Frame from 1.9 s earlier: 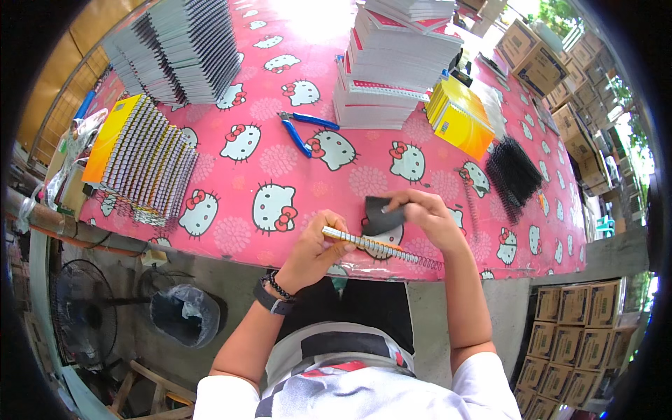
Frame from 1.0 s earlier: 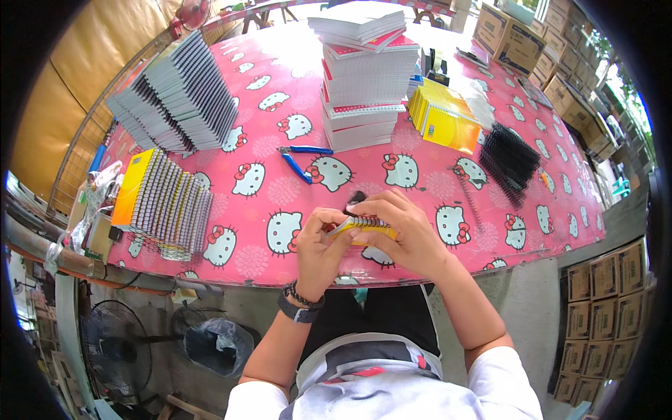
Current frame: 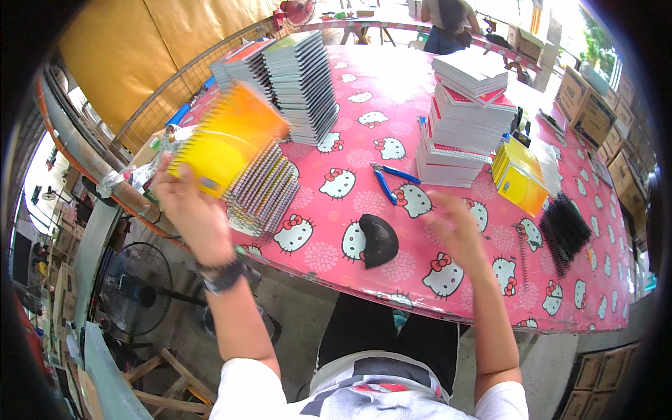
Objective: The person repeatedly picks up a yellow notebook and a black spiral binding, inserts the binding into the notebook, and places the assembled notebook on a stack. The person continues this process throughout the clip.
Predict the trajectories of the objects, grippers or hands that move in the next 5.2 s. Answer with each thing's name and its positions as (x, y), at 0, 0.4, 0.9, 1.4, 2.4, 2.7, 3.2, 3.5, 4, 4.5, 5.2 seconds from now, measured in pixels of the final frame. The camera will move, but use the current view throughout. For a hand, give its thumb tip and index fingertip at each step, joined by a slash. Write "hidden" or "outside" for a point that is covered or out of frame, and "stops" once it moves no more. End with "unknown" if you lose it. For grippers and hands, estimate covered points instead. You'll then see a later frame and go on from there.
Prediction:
black rubber pad: (379, 240) (393, 236) (425, 229) stops
yellow notebook: (521, 191) (521, 191) (512, 184) (529, 194) (457, 254) (429, 265) (423, 261) (427, 262) (414, 261) (411, 264) (392, 261)
black spiral binding: (200, 128) (208, 150) hidden hidden hidden hidden hidden hidden hidden hidden hidden
black spiral binding: (524, 262) (524, 262) (524, 262) (524, 262) (524, 262) (517, 264) (471, 263) (452, 255) (459, 273) (455, 271) (448, 274)
left hand: (185, 162)/(178, 153) (199, 163)/(190, 160) (276, 205)/(265, 190) (368, 259)/(363, 239) (426, 270)/(445, 249) (408, 273)/(430, 261) (419, 267)/(429, 257) (421, 268)/(431, 257) (422, 273)/(428, 264) (422, 273)/(428, 266) (432, 285)/(428, 276)
right hand: (424, 222)/(434, 191) (384, 239)/(395, 205) (518, 177)/(531, 162) (540, 197)/(549, 201) (440, 247)/(439, 242) (515, 253)/(524, 254) (462, 270)/(461, 248) (446, 257)/(451, 248) (449, 278)/(450, 266) (448, 278)/(447, 267) (444, 262)/(439, 237)

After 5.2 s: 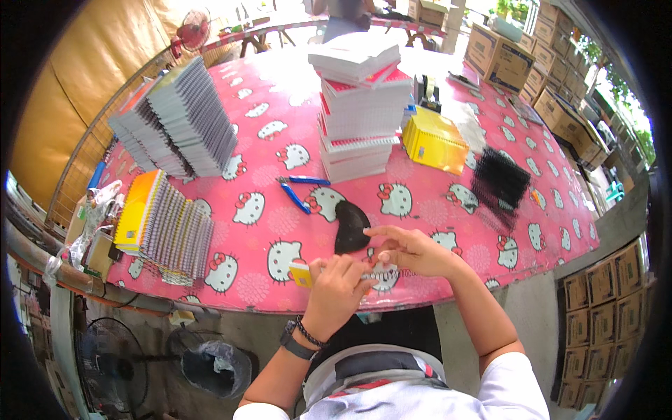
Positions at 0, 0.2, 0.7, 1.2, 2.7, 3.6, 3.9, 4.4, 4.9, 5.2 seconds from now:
black rubber pad: (351, 227) (348, 230) (401, 226) (428, 267) (402, 261) (391, 260) (391, 228) (385, 225) stops
yellow notebook: (320, 275) (327, 280) (324, 283) (356, 274) (370, 271) (384, 276) (388, 275) (380, 266) (385, 271) (369, 270)
black spiral binding: (386, 269) (399, 279) (403, 292) (416, 286) (431, 285) (409, 278) (388, 272) (391, 251) (396, 251) (375, 253)
left hand: (374, 283)/(368, 275) (377, 289)/(369, 280) (362, 296)/(363, 283) (375, 279)/(373, 271) (362, 266)/(347, 252) (369, 276)/(357, 262) (372, 276)/(359, 260) (379, 259)/(374, 250) (386, 258)/(378, 249) (373, 262)/(363, 253)
right hand: (380, 257)/(368, 232) (356, 255)/(339, 219) (398, 231)/(405, 205) (449, 279)/(415, 266) (415, 264)/(394, 258) (390, 259)/(384, 251) (385, 244)/(392, 215) (381, 258)/(383, 240) (382, 258)/(387, 247) (368, 261)/(368, 249)

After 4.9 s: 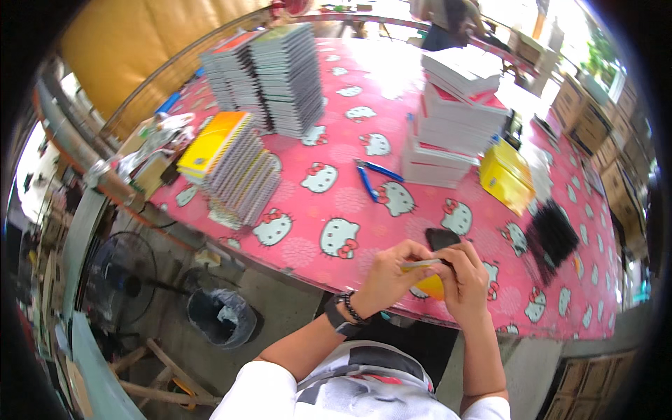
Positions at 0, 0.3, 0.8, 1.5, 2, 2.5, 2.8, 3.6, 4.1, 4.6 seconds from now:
yellow notebook: (426, 278) (413, 272) (421, 252) (231, 127) (206, 138) stops
yellow notebook: (510, 187) (510, 187) (510, 187) (510, 187) (503, 180) (423, 269) (416, 267) stops
black spiral binding: (443, 262) (424, 258) (446, 260) hidden hidden hidden hidden hidden hidden hidden
black spiral binding: hidden hidden hidden hidden hidden hidden hidden (475, 269) (455, 284) (456, 292)
left hand: (431, 267)/(426, 256) (418, 266)/(412, 255) (397, 247)/(395, 228) (243, 157)/(232, 112) (222, 152)/(175, 102) (404, 271)/(400, 243) (385, 266)/(382, 249) (411, 274)/(427, 266) (414, 276)/(428, 273) (422, 282)/(430, 271)
right hand: (430, 265)/(437, 256) (416, 263)/(420, 252) (451, 236)/(445, 220) (432, 242)/(440, 214) (505, 174)/(508, 167) (423, 277)/(427, 265) (427, 261)/(427, 252) (470, 271)/(468, 255) (449, 289)/(446, 278) (450, 289)/(452, 258)

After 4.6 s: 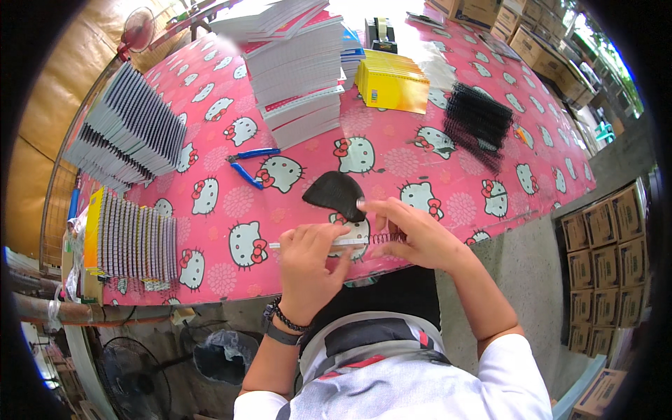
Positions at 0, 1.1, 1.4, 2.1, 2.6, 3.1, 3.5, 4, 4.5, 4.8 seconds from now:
black rubber pad: (336, 194) (330, 212) (386, 230) (375, 249) (371, 240) (337, 237) (352, 187) (341, 193) stops
yellow notebook: (320, 246) (306, 253) (320, 256) (315, 260) (324, 250) (328, 253) (334, 251) (323, 243) (332, 251) (314, 247)
black spiral binding: (388, 238) (379, 260) (391, 262) (374, 266) (369, 253) (365, 254) (352, 249) (339, 239) (344, 245) (329, 236)
left hand: (347, 246)/(346, 231) (364, 262)/(357, 248) (343, 262)/(334, 250) (340, 259)/(322, 225) (324, 249)/(302, 234) (332, 255)/(308, 242) (332, 252)/(310, 239) (339, 245)/(323, 228) (340, 255)/(327, 239) (329, 245)/(309, 229)
right hand: (382, 237)/(364, 206) (338, 231)/(318, 201) (394, 247)/(371, 225) (392, 256)/(364, 248) (386, 252)/(355, 240) (356, 249)/(333, 238) (345, 206)/(350, 168) (328, 255)/(324, 232) (319, 255)/(323, 236) (320, 262)/(314, 216)

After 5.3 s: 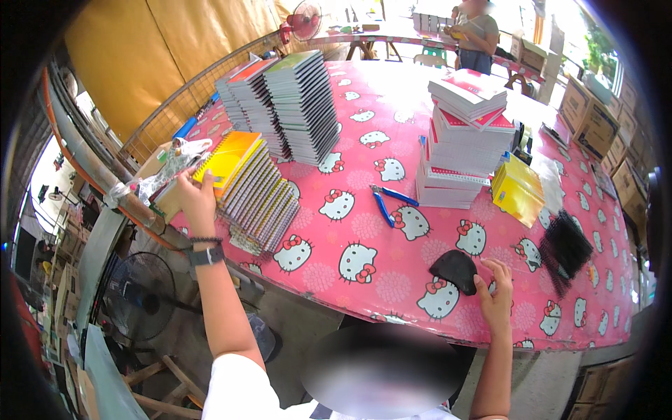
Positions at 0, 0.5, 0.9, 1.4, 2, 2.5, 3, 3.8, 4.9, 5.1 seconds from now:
black rubber pad: (456, 270) (456, 270) (456, 270) (456, 270) (456, 270) (456, 270) (456, 270) (456, 270) (443, 250) (449, 245)
yellow notebook: (517, 202) (516, 197) (523, 193) (449, 280) (439, 292) (434, 298) (435, 297) (434, 292) (426, 291) (422, 293)
black spiral binding: hidden hidden hidden hidden hidden (546, 267) (535, 262) (480, 303) (472, 321) (476, 324)
left hand: (204, 170)/(192, 169) (244, 185)/(239, 169) (278, 202)/(267, 182) (435, 274)/(444, 265) (419, 288)/(419, 276) (426, 301)/(438, 295) (431, 299)/(438, 294) (430, 298)/(442, 290) (449, 317)/(452, 301) (447, 318)/(452, 302)
right hand: (479, 278)/(486, 261) (527, 200)/(528, 186) (540, 190)/(545, 186) (454, 278)/(461, 268) (449, 286)/(456, 274) (543, 263)/(547, 258) (539, 261)/(545, 254) (469, 305)/(468, 296) (450, 266)/(449, 236) (450, 261)/(456, 237)

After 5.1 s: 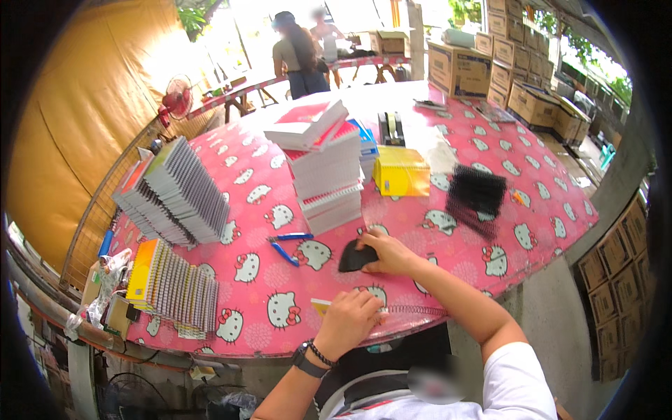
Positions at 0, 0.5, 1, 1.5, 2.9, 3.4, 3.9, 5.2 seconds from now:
black rubber pad: (357, 256) (384, 258) (400, 251) (400, 251) (400, 251) (394, 249) (402, 276) (382, 296)
yellow notebook: (344, 310) (351, 312) (364, 289) (402, 299) (364, 288) (359, 303) (362, 307) (363, 309)
black spiral binding: (415, 310) (415, 315) (412, 260) (443, 272) (417, 274) (423, 305) (411, 312) (405, 315)
left hand: (384, 318)/(380, 304) (387, 319)/(385, 306) (385, 265)/(382, 266) (422, 284)/(415, 282) (386, 284)/(386, 272) (384, 305)/(385, 293) (371, 307)/(366, 296) (349, 306)/(343, 295)
right hand: (365, 269)/(360, 246) (383, 285)/(382, 250) (401, 358)/(394, 350) (387, 343)/(383, 333) (432, 369)/(422, 362) (386, 261)/(405, 226) (402, 288)/(387, 275) (384, 303)/(376, 291)

